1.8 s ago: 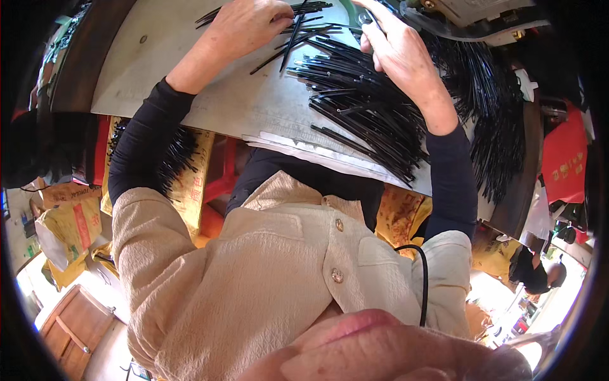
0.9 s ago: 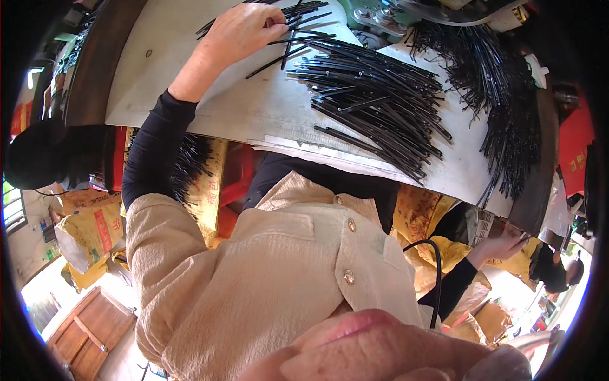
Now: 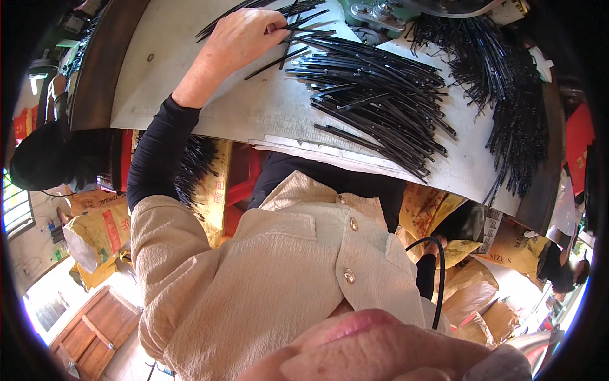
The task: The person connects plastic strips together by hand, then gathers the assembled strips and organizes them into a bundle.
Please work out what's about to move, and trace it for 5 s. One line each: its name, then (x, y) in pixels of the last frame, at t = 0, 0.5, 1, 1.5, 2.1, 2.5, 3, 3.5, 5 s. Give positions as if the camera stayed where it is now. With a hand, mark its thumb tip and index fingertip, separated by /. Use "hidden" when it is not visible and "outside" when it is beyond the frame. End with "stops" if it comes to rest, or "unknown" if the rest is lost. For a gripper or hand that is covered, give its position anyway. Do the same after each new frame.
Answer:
short black strip: (297, 22) (284, 30) (284, 13) outside outside (332, 21) (340, 20) (344, 20) (427, 55)
thin black wire rod: hidden hidden hidden hidden (447, 60) (429, 58) (377, 23) (382, 22) (429, 19)
left hand: (283, 32)/(278, 24) (277, 33)/(268, 27) (275, 2)/outside (275, 4)/(288, 4) (304, 12)/(303, 9) (340, 23)/(332, 19) (352, 19)/(344, 26) (358, 21)/(346, 27) outside
right hand: (436, 235)/(437, 236) (448, 221)/(457, 220) (517, 214)/(529, 217) (470, 79)/(471, 65) (457, 64)/(456, 57) (439, 72)/(432, 66) (392, 44)/(382, 34) (396, 42)/(386, 31) (448, 25)/(433, 16)

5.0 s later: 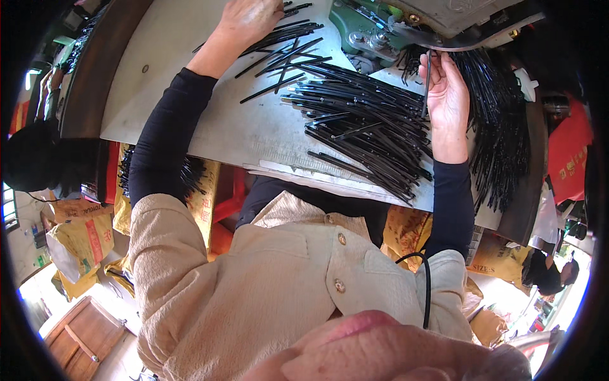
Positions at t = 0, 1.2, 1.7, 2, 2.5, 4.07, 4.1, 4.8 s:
short black strip: (426, 86) (401, 107) (403, 105) (404, 105) (406, 106) (387, 33) stops
thin black wire rod: (433, 51) (385, 57) (386, 54) (386, 55) (384, 60) (398, 39) stops
long black strip: (249, 21) (297, 40) (318, 59) (319, 59) (317, 57) (343, 31) stops
left hand: (278, 14)/(273, 14) (328, 34)/(321, 27) (351, 45)/(341, 47) (353, 45)/(343, 48) (350, 42)/(341, 52) (355, 25)/(346, 36) stops
right hand: (450, 59)/(437, 48) (386, 65)/(371, 63) (387, 62)/(370, 58) (388, 63)/(371, 59) (387, 63)/(371, 60) (429, 49)/(415, 42) (429, 49)/(415, 42) (433, 52)/(420, 46)

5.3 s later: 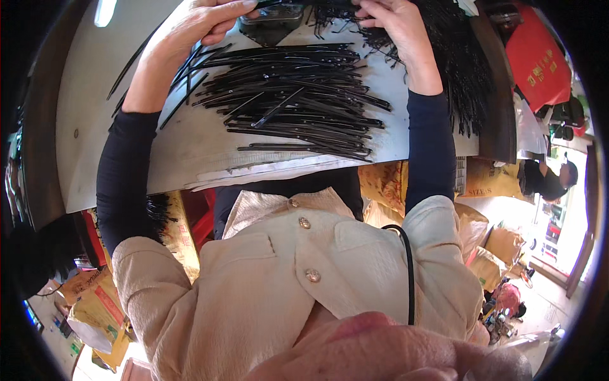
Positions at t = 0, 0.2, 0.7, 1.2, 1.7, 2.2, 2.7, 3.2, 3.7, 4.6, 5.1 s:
short black strip: (290, 2) (302, 50) hidden hidden hidden hidden hidden hidden hidden hidden hidden
thin black wire rod: (311, 33) (316, 51) hidden hidden hidden hidden hidden hidden hidden hidden hidden
long black strip: (233, 13) (260, 52) hidden hidden hidden hidden hidden hidden hidden hidden hidden
short black strip: hidden hidden (209, 57) (209, 38) (245, 23) (249, 25) (251, 23) (258, 27) (323, 24) (323, 66) (325, 62)
thin black wire rod: hidden hidden (342, 20) (345, 29) (281, 18) (288, 11) (289, 9) (314, 2) outside (283, 24) (289, 22)
long black strip: (135, 57) (135, 57) (135, 57) (135, 57) (135, 57) (135, 57) (135, 57) (135, 57) (135, 49) (204, 47) (214, 46)
left hand: (247, 1)/(244, 12) (261, 44)/(251, 60) (211, 52)/(207, 43) (224, 33)/(222, 34) (249, 25)/(242, 24) (260, 15)/(254, 32) (260, 15)/(253, 32) (270, 11)/(272, 25) (165, 25)/(160, 20) (243, 22)/(238, 13) (261, 20)/(253, 6)
right hand: outside (359, 24)/(354, 13) (356, 11)/(350, 7) (356, 39)/(353, 35) (298, 31)/(287, 27) (305, 24)/(292, 20) (305, 20)/(292, 17) (332, 2)/outside outside (285, 31)/(273, 37) (290, 24)/(278, 30)

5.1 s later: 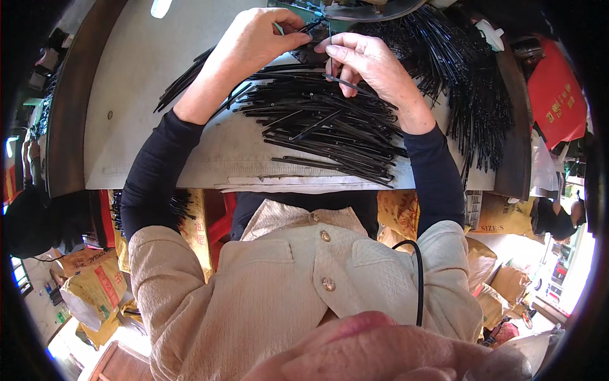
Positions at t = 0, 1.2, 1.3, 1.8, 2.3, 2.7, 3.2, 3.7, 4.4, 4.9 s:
short black strip: (360, 89) (333, 76) (327, 63) (325, 41) (328, 19) (329, 21) (344, 28) hidden hidden hidden
thin black wire rod: (330, 46) (315, 57) (318, 53) (339, 34) (341, 22) (342, 22) (355, 29) hidden hidden hidden
long black strip: (262, 59) (263, 72) (285, 71) (274, 62) (271, 34) (271, 36) (287, 35) hidden hidden hidden
short black strip: hidden hidden hidden hidden hidden hidden hidden (240, 66) (248, 50) (293, 36)
thin black wire rod: hidden hidden hidden hidden hidden hidden hidden hidden (355, 50) (331, 39)
left hand: (304, 40)/(298, 26) (309, 38)/(307, 45) (311, 49)/(308, 56) (310, 51)/(295, 63) (301, 18)/(295, 31) (296, 20)/(291, 32) (301, 27)/(296, 37) (262, 48)/(258, 44) (263, 37)/(258, 40) (288, 44)/(281, 36)
right hand: (331, 48)/(319, 51) (317, 82)/(307, 87) (320, 73)/(317, 74) (359, 36)/(343, 34) (375, 25)/(361, 21) (369, 25)/(356, 24) (395, 26)/(386, 23) (364, 48)/(364, 38) (363, 49)/(362, 41) (342, 53)/(336, 50)

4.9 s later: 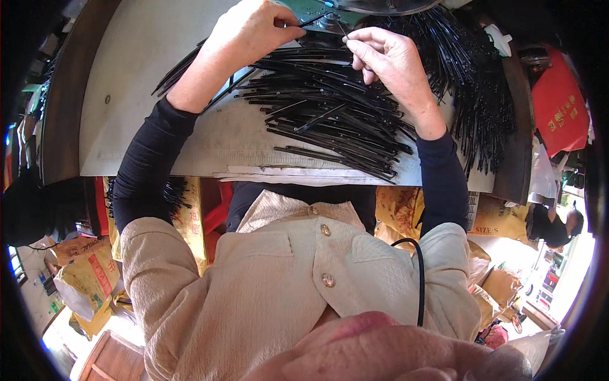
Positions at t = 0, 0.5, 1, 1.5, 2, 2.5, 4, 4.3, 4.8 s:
short black strip: (303, 25) (310, 22) (311, 20) (312, 18) (309, 21) (341, 47) (366, 82) (368, 82) (339, 70)
thin black wire rod: (342, 30) (340, 29) (340, 25) (340, 24) (338, 20) (369, 23) (338, 36) (338, 39) (320, 52)
left hand: (297, 32)/(289, 24) (302, 29)/(293, 24) (304, 26)/(298, 20) (304, 26)/(299, 18) (306, 28)/(301, 30) (289, 25)/(280, 18) (311, 23)/(305, 14) (314, 24)/(303, 25) (325, 29)/(317, 31)
right hand: (352, 45)/(346, 42) (350, 42)/(342, 40) (351, 36)/(343, 34) (353, 35)/(343, 33) (353, 34)/(344, 30) (394, 21)/(381, 17) (339, 40)/(324, 38) (339, 42)/(326, 41) (328, 69)/(316, 67)

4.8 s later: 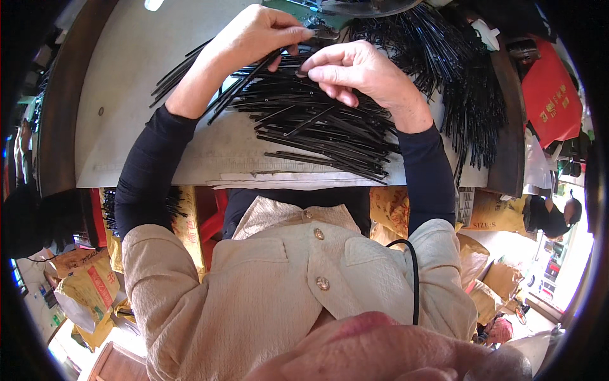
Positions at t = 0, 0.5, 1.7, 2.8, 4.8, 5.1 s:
short black strip: (325, 74) (318, 43) (331, 17) hidden hidden hidden
thin black wire rod: (306, 57) (330, 35) (343, 20) hidden hidden hidden
long black strip: (253, 71) (267, 57) (270, 29) hidden hidden hidden
short black strip: hidden hidden hidden (229, 43) (287, 33) (286, 32)
left hand: (310, 34)/(303, 37) (307, 45)/(288, 59) (297, 15)/(293, 24) (241, 47)/(236, 37) (302, 17)/(301, 25) (304, 17)/(302, 28)
right hand: (315, 73)/(303, 73) (345, 38)/(330, 38) (372, 22)/(357, 19) (401, 48)/(403, 47) (335, 45)/(331, 42) (337, 45)/(331, 42)

